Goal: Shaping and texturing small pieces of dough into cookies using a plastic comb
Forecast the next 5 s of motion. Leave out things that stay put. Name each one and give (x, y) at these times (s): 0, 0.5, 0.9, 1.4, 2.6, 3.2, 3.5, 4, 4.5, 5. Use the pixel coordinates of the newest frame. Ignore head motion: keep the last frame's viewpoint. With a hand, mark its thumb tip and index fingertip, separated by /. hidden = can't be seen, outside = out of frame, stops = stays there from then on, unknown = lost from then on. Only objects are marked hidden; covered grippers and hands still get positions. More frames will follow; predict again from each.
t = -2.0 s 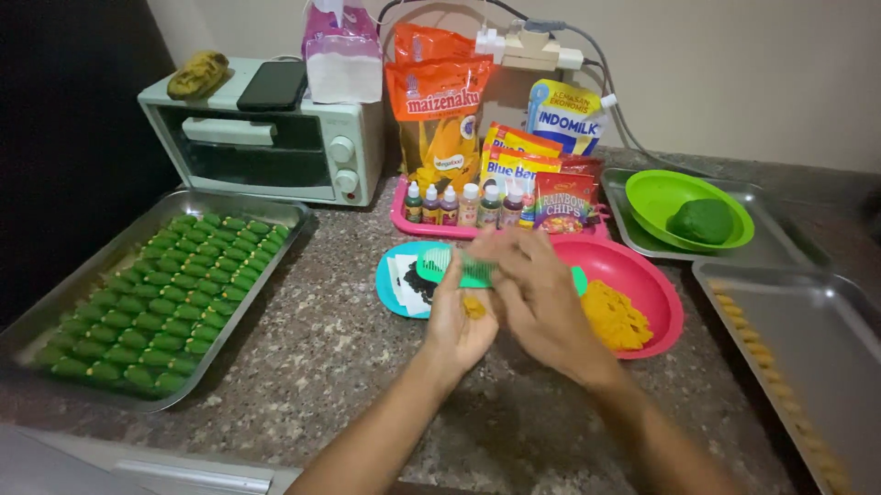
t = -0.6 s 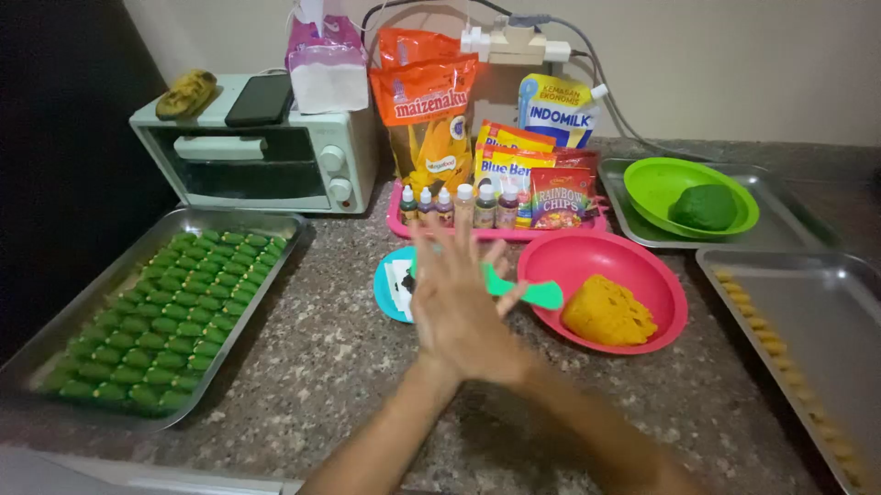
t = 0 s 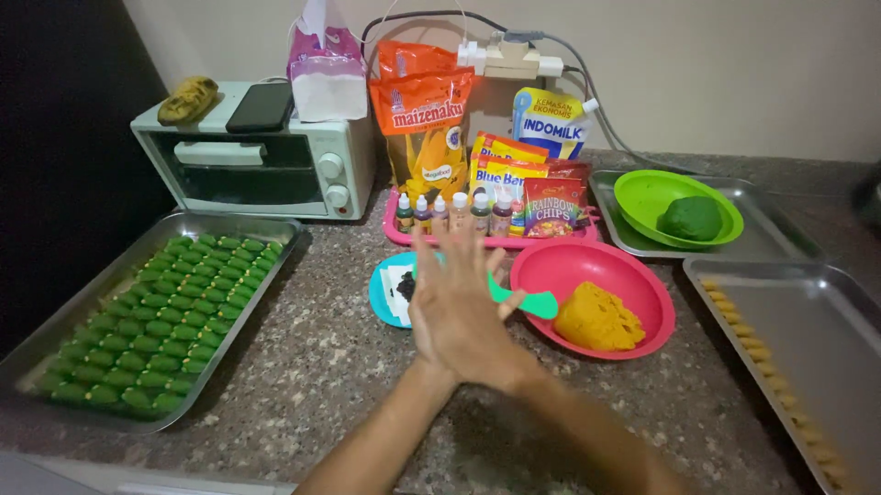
green plastic comb: (496, 290) (480, 284) (498, 302) (506, 303) (476, 284) (489, 300) (510, 313) (474, 281) stops
small yellow dough piece: hidden hidden hidden hidden (466, 268) (483, 288) (503, 288) (461, 264) stops
left hand: (421, 265)/(445, 229) (416, 264)/(471, 247) (448, 260)/(508, 244) (453, 259)/(515, 249) (441, 258)/(468, 257) (466, 259)/(511, 253) (492, 273)/(538, 272) (442, 249)/(478, 235) stops
right hand: (429, 271)/(427, 213) (446, 257)/(432, 212) (468, 235)/(459, 202) (473, 235)/(466, 210) (463, 282)/(459, 264) (479, 244)/(470, 236) (503, 231)/(497, 217) (479, 276)/(475, 254) (472, 280)/(467, 264) (467, 277)/(467, 262)

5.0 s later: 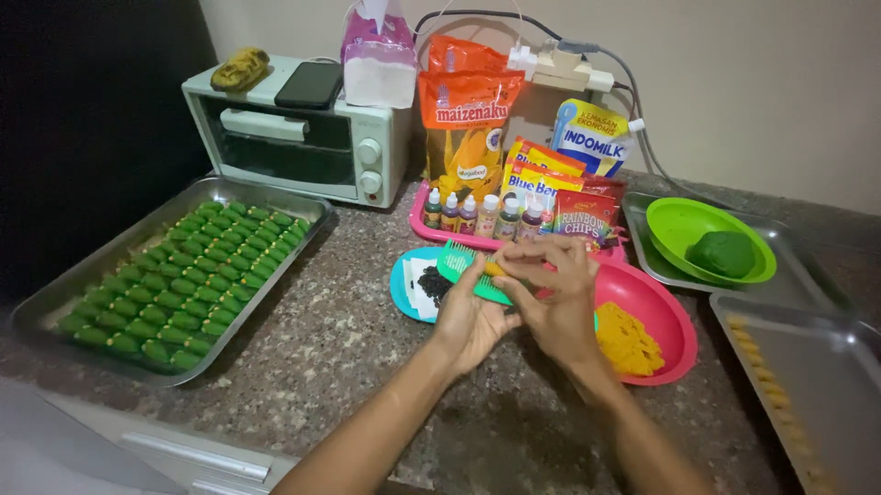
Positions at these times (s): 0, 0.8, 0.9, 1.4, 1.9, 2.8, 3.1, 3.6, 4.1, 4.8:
green plastic comb: (498, 289) (384, 240) (387, 238) (400, 245) (454, 279) (452, 284) (433, 266) (389, 250) (393, 252) (397, 253)
small yellow dough piece: (494, 269) (364, 231) (369, 229) (382, 235) (447, 259) (454, 269) (426, 254) (373, 240) (378, 241) (382, 243)
left hand: (480, 251)/(514, 245) (336, 221)/(368, 203) (342, 221)/(373, 203) (357, 224)/(388, 207) (431, 239)/(466, 234) (449, 251)/(477, 255) (405, 237)/(437, 229) (346, 232)/(372, 211) (352, 231)/(379, 213) (356, 233)/(384, 216)
right hand: (497, 279)/(499, 264) (465, 297)/(457, 302) (459, 302)/(453, 305) (463, 299)/(460, 299) (466, 263)/(469, 255) (466, 275)/(452, 263) (476, 267)/(462, 251) (459, 305)/(452, 305) (462, 307)/(460, 310) (456, 312)/(453, 310)

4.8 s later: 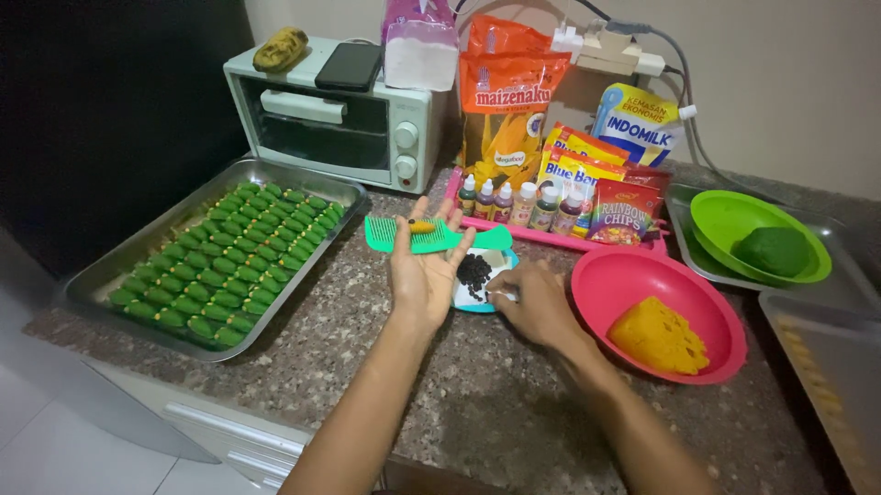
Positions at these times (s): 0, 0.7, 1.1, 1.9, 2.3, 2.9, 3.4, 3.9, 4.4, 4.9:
green plastic comb: (436, 238) (438, 238) (474, 258) (494, 270) (498, 275) (497, 273) (499, 269) (566, 297) (805, 467) (810, 481)
small yellow dough piece: (421, 227) (423, 227) (477, 246) (500, 252) (500, 257) (505, 255) (510, 257) (589, 271) outside outside
left hand: (397, 216)/(423, 199) (400, 215)/(427, 200) (460, 231)/(490, 226) (492, 239)/(521, 236) (488, 238)/(519, 242) (491, 234)/(518, 244) (481, 234)/(526, 233) (537, 255)/(584, 257) (778, 385)/(845, 430) (789, 402)/(851, 465)
right hand: (492, 299)/(490, 297) (495, 292)/(497, 293) (488, 258)/(494, 260) (499, 256)/(506, 245) (513, 254)/(499, 244) (498, 261)/(497, 246) (505, 272)/(510, 248) (596, 281)/(598, 266) outside outside

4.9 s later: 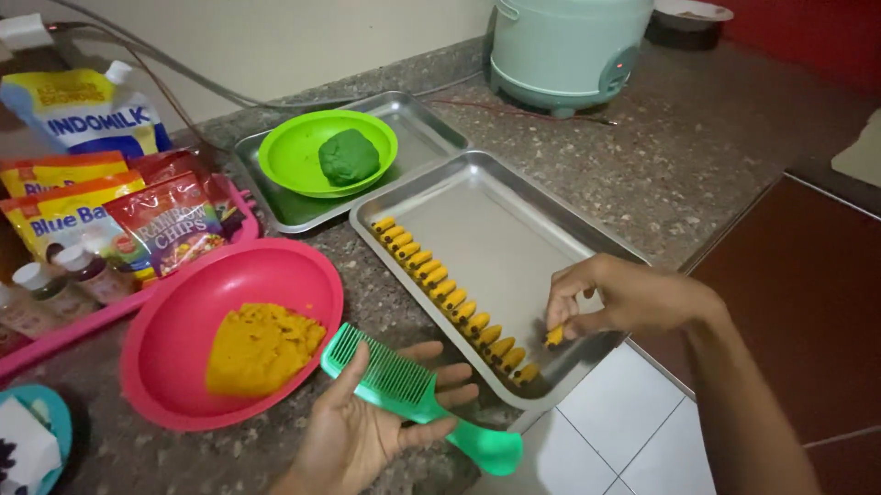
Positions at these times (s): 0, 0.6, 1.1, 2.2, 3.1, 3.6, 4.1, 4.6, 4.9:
green plastic comb: (416, 399) (413, 389) (415, 387) (406, 432) (150, 330) (152, 332) (155, 332) (147, 332) (114, 359)
small yellow dough piece: (555, 334) (553, 350) (548, 351) stops
small yellow dough piece: hidden hidden hidden hidden hidden hidden (306, 309) (240, 326) (118, 411)
left hand: (364, 343)/(438, 350) (360, 340)/(430, 333) (359, 339)/(427, 329) (360, 351)/(444, 380) (48, 340)/(125, 287) (55, 341)/(126, 288) (58, 345)/(125, 288) (58, 347)/(116, 293) (10, 357)/(86, 297)
right hand: (565, 336)/(551, 333) (566, 347)/(551, 339) (559, 344)/(551, 344) (445, 275)/(451, 272) (291, 340)/(294, 322) (304, 318)/(306, 314) (307, 314)/(299, 311) (233, 325)/(227, 302) (111, 402)/(100, 394)

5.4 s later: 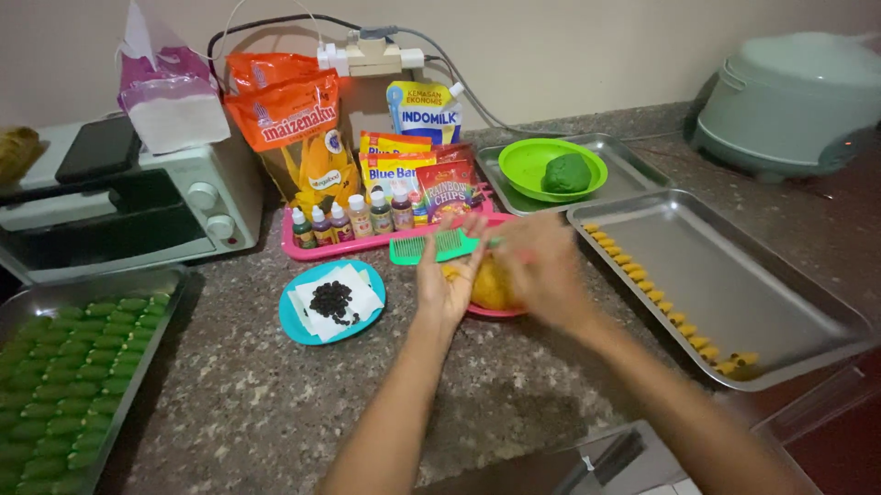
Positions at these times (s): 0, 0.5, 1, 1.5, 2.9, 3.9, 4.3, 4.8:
green plastic comb: (458, 245) (457, 240) (455, 242) (456, 241) (487, 244) (481, 249) (493, 253) (469, 244)
small yellow dough piece: (449, 272) (448, 270) (446, 271) (446, 271) hidden hidden hidden (466, 280)
left hand: (429, 224)/(453, 212) (422, 231)/(449, 214) (422, 233)/(448, 214) (421, 234)/(445, 215) (510, 238)/(471, 194) (413, 229)/(456, 193) (430, 220)/(482, 193) (410, 223)/(462, 199)
right hand: (497, 245)/(493, 239) (526, 270)/(527, 261) (530, 266)/(535, 270) (542, 260)/(536, 258) (411, 228)/(402, 170) (421, 237)/(413, 184) (439, 212)/(435, 163) (456, 208)/(444, 169)

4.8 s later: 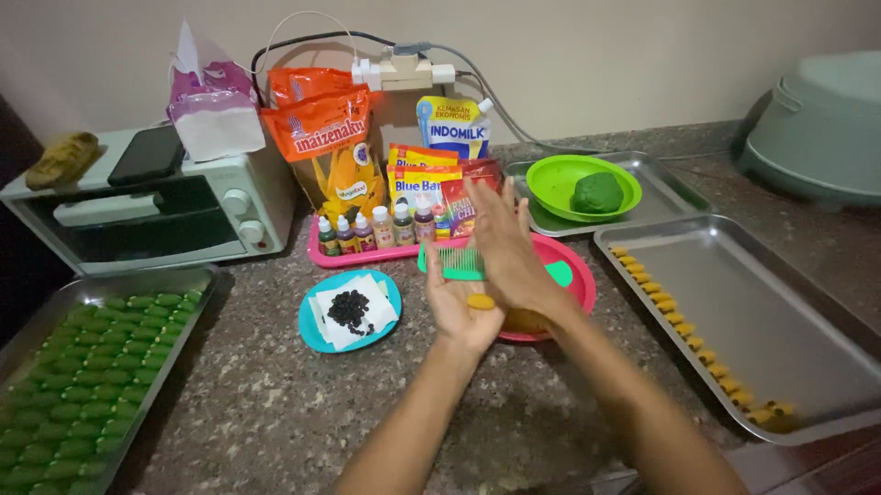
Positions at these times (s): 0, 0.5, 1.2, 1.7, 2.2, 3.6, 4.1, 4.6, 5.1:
green plastic comb: (485, 265) (497, 270) (498, 265) (485, 268) (501, 270) (494, 274) (500, 274) (511, 280) (517, 282)
left hand: (426, 241)/(480, 219) (449, 235)/(501, 217) (434, 234)/(468, 199) (432, 230)/(486, 211) (437, 239)/(494, 208) (423, 237)/(471, 210) (427, 234)/(477, 205) (474, 239)/(534, 230) (487, 240)/(543, 236)
right hand: (473, 228)/(464, 188) (470, 232)/(459, 189) (452, 236)/(446, 192) (462, 232)/(458, 187) (468, 236)/(465, 189) (467, 234)/(462, 191) (473, 243)/(464, 203) (498, 205)/(496, 174) (505, 205)/(499, 172)

